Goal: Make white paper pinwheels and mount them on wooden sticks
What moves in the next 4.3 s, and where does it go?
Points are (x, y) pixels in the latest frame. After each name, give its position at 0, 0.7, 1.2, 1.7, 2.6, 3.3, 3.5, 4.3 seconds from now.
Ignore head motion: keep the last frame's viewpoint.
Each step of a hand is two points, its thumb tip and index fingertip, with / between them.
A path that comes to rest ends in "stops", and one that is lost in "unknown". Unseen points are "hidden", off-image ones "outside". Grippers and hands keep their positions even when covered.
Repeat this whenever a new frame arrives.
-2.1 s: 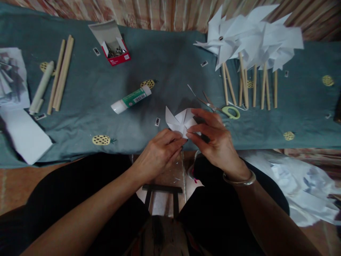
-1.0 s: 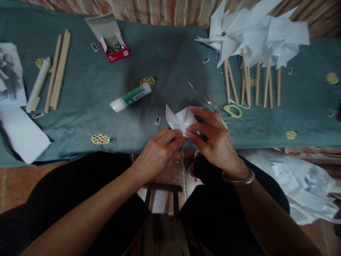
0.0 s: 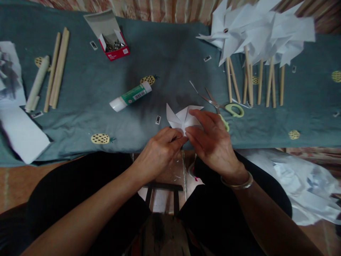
white paper pinwheel: (182, 121) (181, 120) (180, 119) (183, 119) (184, 117) (127, 86) (72, 62) (11, 32)
left hand: (183, 145)/(189, 142) (183, 145)/(189, 142) (183, 145)/(189, 142) (181, 144)/(189, 140) (172, 125)/(157, 94) (131, 93)/(125, 90) (85, 73)/(78, 72) (28, 44)/(21, 43)
right hand: (190, 134)/(180, 134) (186, 134)/(175, 128) (186, 134)/(173, 129) (198, 133)/(186, 119) (197, 119)/(201, 101) (193, 93)/(192, 81) (200, 84)/(197, 79) (115, 34)/(110, 43)

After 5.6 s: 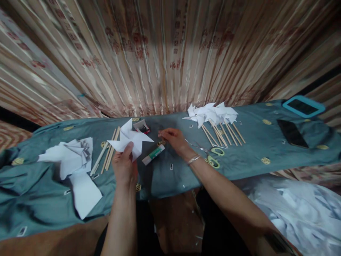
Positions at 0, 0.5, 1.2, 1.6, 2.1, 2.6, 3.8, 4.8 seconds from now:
white paper pinwheel: (131, 139) (164, 144) (167, 142) (167, 143) (170, 143) (173, 145) (183, 148) (183, 148)
metal thumbtack: (159, 135) (185, 154) (184, 151) (185, 153) (187, 156) (189, 158) (186, 154) (186, 154)
left hand: (135, 141)/(131, 141) (166, 146)/(162, 144) (169, 144)/(166, 143) (169, 145)/(166, 144) (172, 145)/(169, 144) (176, 147)/(173, 146) (186, 152)/(184, 150) (186, 153)/(184, 150)
right hand: (160, 131)/(159, 137) (187, 152)/(186, 155) (184, 151)/(182, 154) (186, 156)/(184, 157) (185, 156)/(185, 156) (190, 157)/(188, 161) (188, 155)/(187, 155) (188, 155)/(188, 154)

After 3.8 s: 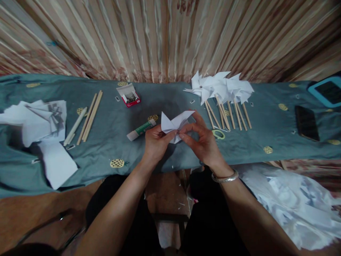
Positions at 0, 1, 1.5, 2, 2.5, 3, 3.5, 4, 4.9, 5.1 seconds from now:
white paper pinwheel: (175, 125) (175, 125) (176, 126) (175, 126) (175, 126) (177, 127) (176, 128) (178, 131) stops
right hand: (180, 134)/(180, 134) (180, 134)/(180, 133) (180, 133)/(180, 134) (180, 134)/(180, 134) (179, 134)/(180, 134) (180, 133)/(181, 136) (179, 132)/(187, 119) (179, 136)/(180, 134) stops

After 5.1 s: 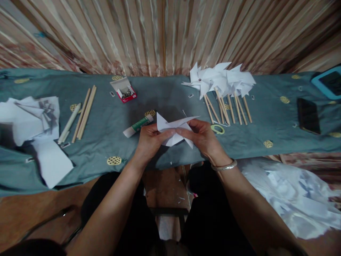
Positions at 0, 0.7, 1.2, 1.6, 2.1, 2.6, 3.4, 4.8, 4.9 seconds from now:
wooden stick: (88, 113) (88, 113) (88, 113) (88, 113) (88, 113) (88, 113) (88, 113) (81, 110) (81, 109)
left hand: (176, 131)/(174, 128) (175, 131)/(173, 129) (175, 130)/(173, 129) (177, 131)/(173, 129) (177, 132)/(172, 127) (178, 132)/(173, 129) (143, 126)/(144, 126) (92, 103)/(88, 103) (89, 102)/(84, 102)
right hand: (176, 131)/(177, 130) (175, 131)/(178, 131) (175, 130)/(176, 129) (174, 131)/(175, 128) (174, 131)/(172, 128) (173, 132)/(173, 130) (172, 130)/(171, 127) (176, 136)/(170, 132) (178, 137)/(173, 133)

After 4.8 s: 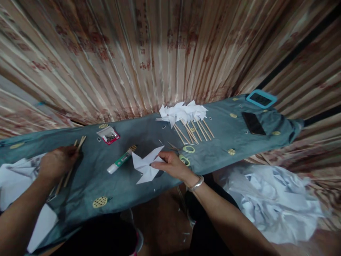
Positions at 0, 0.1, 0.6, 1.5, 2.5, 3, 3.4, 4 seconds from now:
white paper pinwheel: (148, 164) (150, 165) (164, 169) (164, 180) (166, 184) (168, 184) (168, 183) (165, 175)
wooden stick: (74, 161) (73, 160) (142, 178) (149, 179) (156, 186) (158, 186) (158, 186) hidden
metal thumbtack: (150, 164) (152, 165) (166, 169) (162, 172) hidden hidden hidden (167, 173)
left hand: (83, 153)/(80, 153) (81, 153)/(76, 154) (151, 167)/(148, 165) (152, 180)/(155, 174) (155, 187)/(160, 190) (153, 188)/(156, 201) (154, 187)/(153, 205) (158, 187)/(161, 188)
right hand: (150, 166)/(148, 164) (152, 167)/(150, 164) (168, 171)/(166, 168) (172, 178)/(163, 178) (170, 181)/(163, 179) (172, 180)/(166, 177) (173, 180)/(166, 176) (168, 172)/(166, 172)

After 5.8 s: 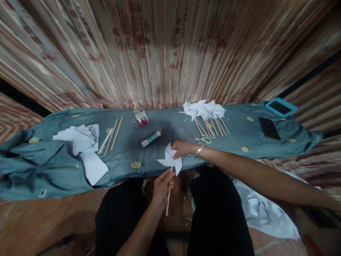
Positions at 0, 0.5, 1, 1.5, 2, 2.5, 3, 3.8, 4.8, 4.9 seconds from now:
white paper pinwheel: (171, 159) (172, 158) (172, 158) (172, 157) (171, 157) (171, 156) (172, 156) (172, 157) (181, 123) (182, 119)
wooden stick: (169, 190) (169, 189) (169, 187) (169, 186) (170, 186) (171, 185) (172, 186) (171, 186) (176, 151) (178, 145)
left hand: (176, 173)/(173, 169) (176, 171)/(174, 169) (175, 169)/(175, 168) (174, 169)/(174, 168) (175, 169)/(174, 168) (177, 170)/(175, 167) (178, 170)/(175, 168) (177, 170)/(175, 168) (183, 139)/(180, 135) (185, 134)/(181, 131)
right hand: (174, 159)/(178, 157) (174, 159)/(179, 156) (174, 159)/(179, 155) (174, 159)/(179, 155) (174, 158)/(175, 158) (173, 158)/(176, 156) (174, 159)/(176, 156) (174, 158)/(177, 157) (202, 123)/(196, 125) (200, 123)/(195, 126)

